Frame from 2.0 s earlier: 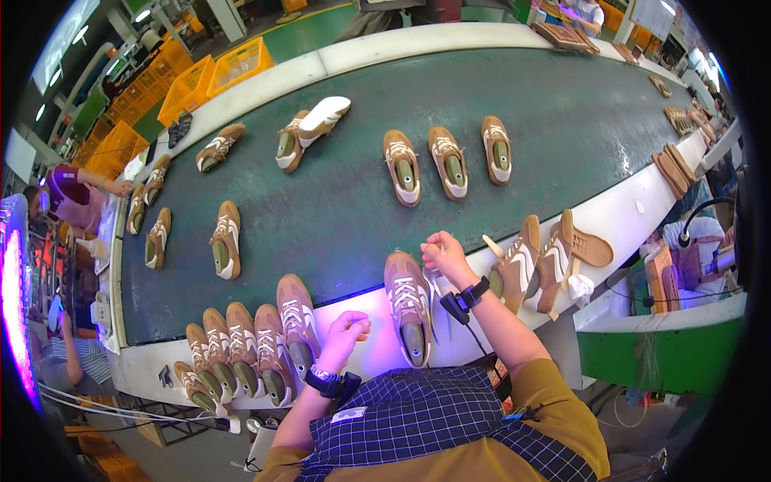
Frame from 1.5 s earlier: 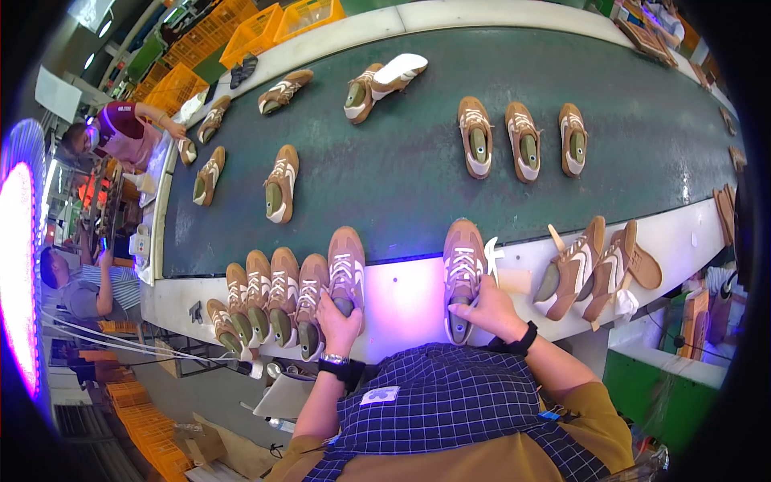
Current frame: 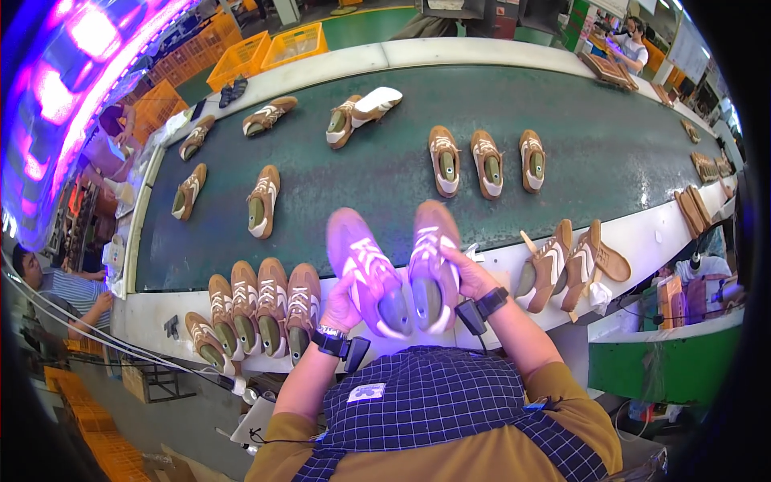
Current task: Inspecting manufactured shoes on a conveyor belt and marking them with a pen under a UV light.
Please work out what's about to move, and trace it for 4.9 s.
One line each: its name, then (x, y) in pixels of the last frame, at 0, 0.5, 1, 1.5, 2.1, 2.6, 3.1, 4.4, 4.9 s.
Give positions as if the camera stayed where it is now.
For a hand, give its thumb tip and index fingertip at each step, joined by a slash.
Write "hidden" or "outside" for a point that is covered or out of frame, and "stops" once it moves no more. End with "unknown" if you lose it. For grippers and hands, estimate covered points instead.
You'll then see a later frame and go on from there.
brown sneaker with white stripes: (435, 265) (456, 255) (453, 257) (453, 258) (454, 258) (464, 257) (459, 261) hidden (491, 262)
brown sneaker with white stripes: (367, 272) (351, 272) (350, 273) (352, 274) (342, 278) (337, 279) (349, 280) (345, 289) (346, 250)
brown sneaker with white stripes: (445, 160) (445, 160) (445, 160) (445, 160) (445, 160) (445, 160) (445, 160) (425, 163) (418, 202)
left hand: (350, 273)/(369, 259) (332, 276)/(342, 260) (332, 278)/(342, 263) (334, 279)/(345, 265) (331, 282)/(339, 267) (333, 286)/(336, 269) (337, 287)/(342, 269) (329, 302)/(342, 285) (335, 278)/(365, 246)
right hand: (442, 249)/(426, 247) (471, 249)/(461, 238) (469, 252)/(460, 241) (468, 254)/(458, 246) (468, 257)/(458, 246) (474, 260)/(468, 246) (475, 261)/(463, 245) (415, 181)/(438, 174) (441, 238)/(432, 213)

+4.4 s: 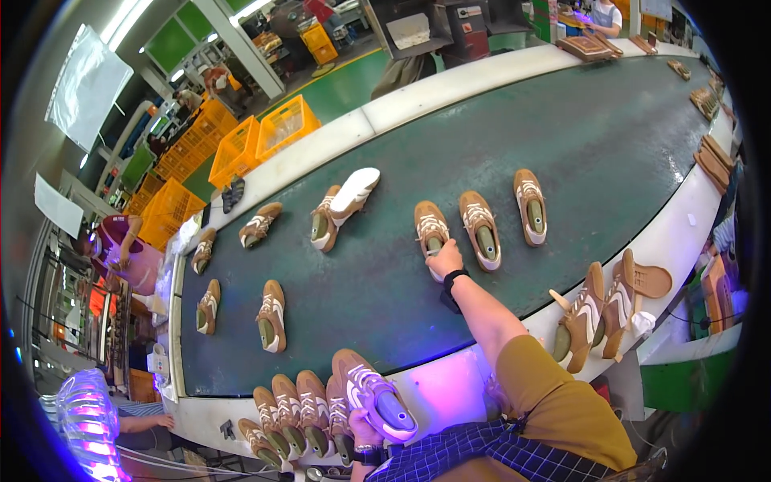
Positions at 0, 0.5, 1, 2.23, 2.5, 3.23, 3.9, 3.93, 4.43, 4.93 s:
brown sneaker with white stripes: (373, 395) (350, 393) (368, 420) (358, 424) (362, 407) (362, 405) (362, 403) (361, 403) (357, 407) (371, 415)
brown sneaker with white stripes: (434, 236) (415, 328) (402, 422) (458, 393) (463, 391) (461, 389) (460, 388) (460, 387) (461, 389) (450, 400)
left hand: (361, 408)/(373, 385) (353, 406)/(380, 364) (377, 422)/(399, 387) (356, 409)/(356, 378) (355, 397)/(360, 373) (359, 394)/(367, 375) (361, 393)/(367, 373) (361, 393)/(367, 374) (358, 397)/(360, 376) (368, 399)/(379, 374)
right hand: (427, 261)/(449, 244) (452, 348)/(440, 319) (458, 426)/(463, 388) (490, 359)/(479, 335) (488, 360)/(480, 340) unknown

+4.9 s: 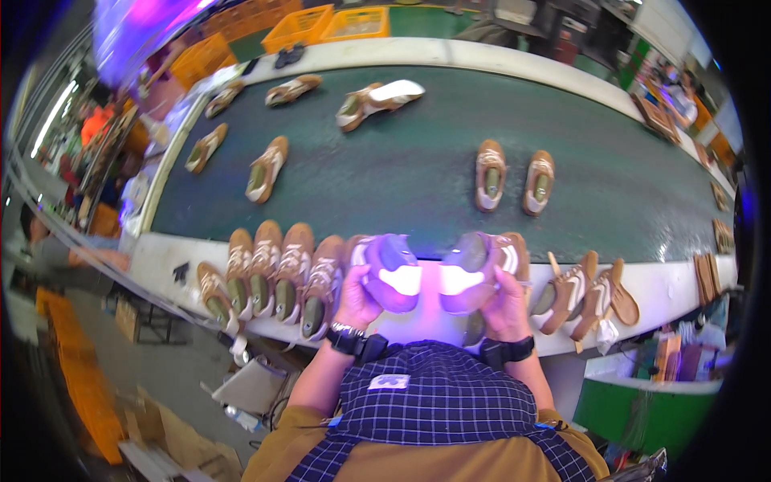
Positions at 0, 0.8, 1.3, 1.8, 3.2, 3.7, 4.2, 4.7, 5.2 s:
brown sneaker with white stripes: (383, 270) (375, 298) (374, 305) stops
brown sneaker with white stripes: (322, 286) (322, 286) (317, 277) (327, 284) (376, 244) stops
brown sneaker with white stripes: (482, 269) (468, 290) (460, 291) (443, 283) (491, 237) (486, 246) stops
left hand: (368, 265)/(384, 248) (360, 303)/(378, 303) (324, 307)/(301, 291) (341, 306)/(318, 290) (355, 242)/(369, 221) (348, 243)/(360, 228) (353, 242)/(365, 228) stops
right hand: (498, 268)/(491, 253) (486, 283)/(471, 272) (477, 284)/(463, 270) (465, 286)/(445, 277) (518, 232)/(501, 213) (509, 247)/(494, 231) (509, 249)/(495, 233) stops

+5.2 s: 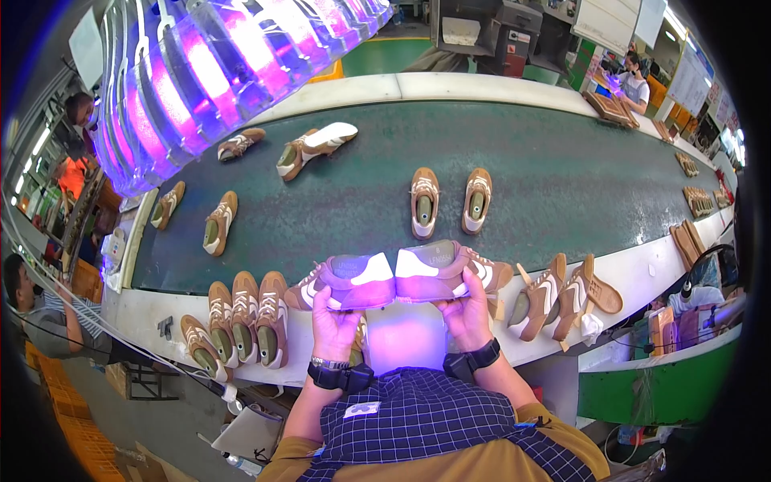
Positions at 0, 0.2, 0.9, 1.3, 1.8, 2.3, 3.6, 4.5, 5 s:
brown sneaker with white stripes: (343, 283) (343, 284) (339, 286) (340, 286) (340, 284) (340, 286) (354, 313) stops
brown sneaker with white stripes: (448, 271) (448, 272) (454, 276) (453, 276) (450, 275) (447, 276) (430, 310) (426, 301) (423, 298)
left hand: (327, 286)/(336, 272) (326, 286)/(335, 273) (325, 289)/(330, 275) (325, 289)/(330, 273) (324, 286)/(332, 273) (325, 288)/(333, 276) (354, 342)/(316, 297) (429, 321)/(421, 266) (426, 319)/(418, 266)
right hand: (468, 270)/(454, 259) (467, 270)/(454, 260) (469, 274)/(457, 262) (470, 275)/(457, 263) (469, 274)/(456, 261) (466, 273)/(454, 263) (448, 287)/(426, 283) (441, 328)/(448, 299) (438, 322)/(446, 297)

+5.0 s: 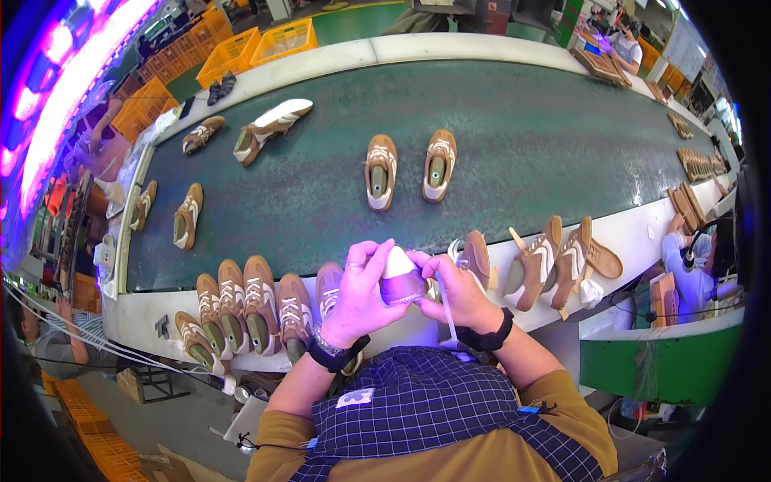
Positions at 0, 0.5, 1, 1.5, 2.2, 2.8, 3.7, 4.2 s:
brown sneaker with white stripes: (401, 277) (398, 282) (395, 290) (398, 305) (391, 306) (392, 304) (390, 293) (389, 292)
thin white marking pen: (447, 308) (453, 276) (466, 249) (439, 242) (416, 239) (424, 243) (432, 238) (427, 233)
left hand: (407, 300)/(392, 243) (398, 307)/(388, 262) (405, 311)/(391, 271) (401, 325)/(392, 284) (396, 325)/(385, 286) (397, 324)/(388, 285) (396, 315)/(385, 275) (395, 313)/(385, 273)
right hand: (421, 301)/(427, 274) (427, 278)/(430, 258) (443, 241)/(436, 237) (414, 264)/(413, 264) (399, 266)/(399, 262) (404, 269)/(405, 264) (406, 262)/(407, 258) (404, 257)/(405, 254)

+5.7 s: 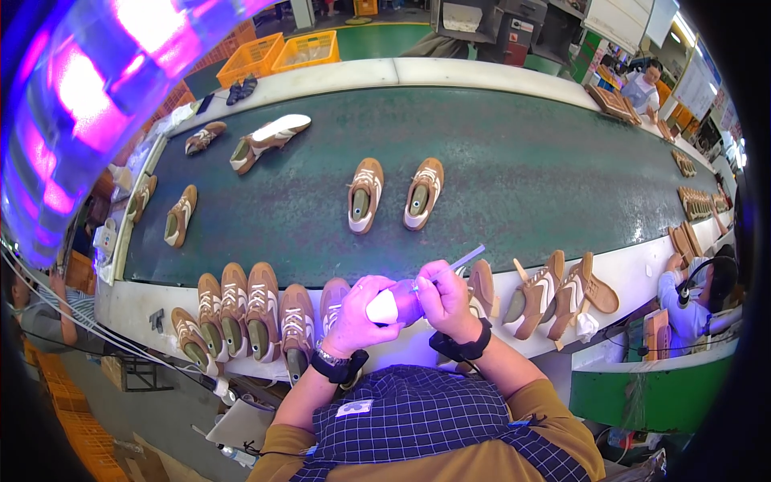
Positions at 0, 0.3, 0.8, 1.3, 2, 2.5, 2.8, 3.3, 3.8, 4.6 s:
brown sneaker with white stripes: (395, 304) (393, 301) (391, 298) (390, 296) (388, 292) (384, 290) (385, 299) (393, 303) (396, 302) (399, 300)
thin white marking pen: (449, 268) (451, 271) (451, 270) (451, 269) (452, 279) (450, 283) (461, 275) (459, 288) stops
right hand: (420, 282)/(422, 280) (421, 283)/(422, 280) (419, 281)/(419, 278) (418, 280)/(419, 278) (418, 286)/(419, 282) (425, 295)/(423, 296) (437, 286)/(433, 287) (426, 297)/(425, 296) stops

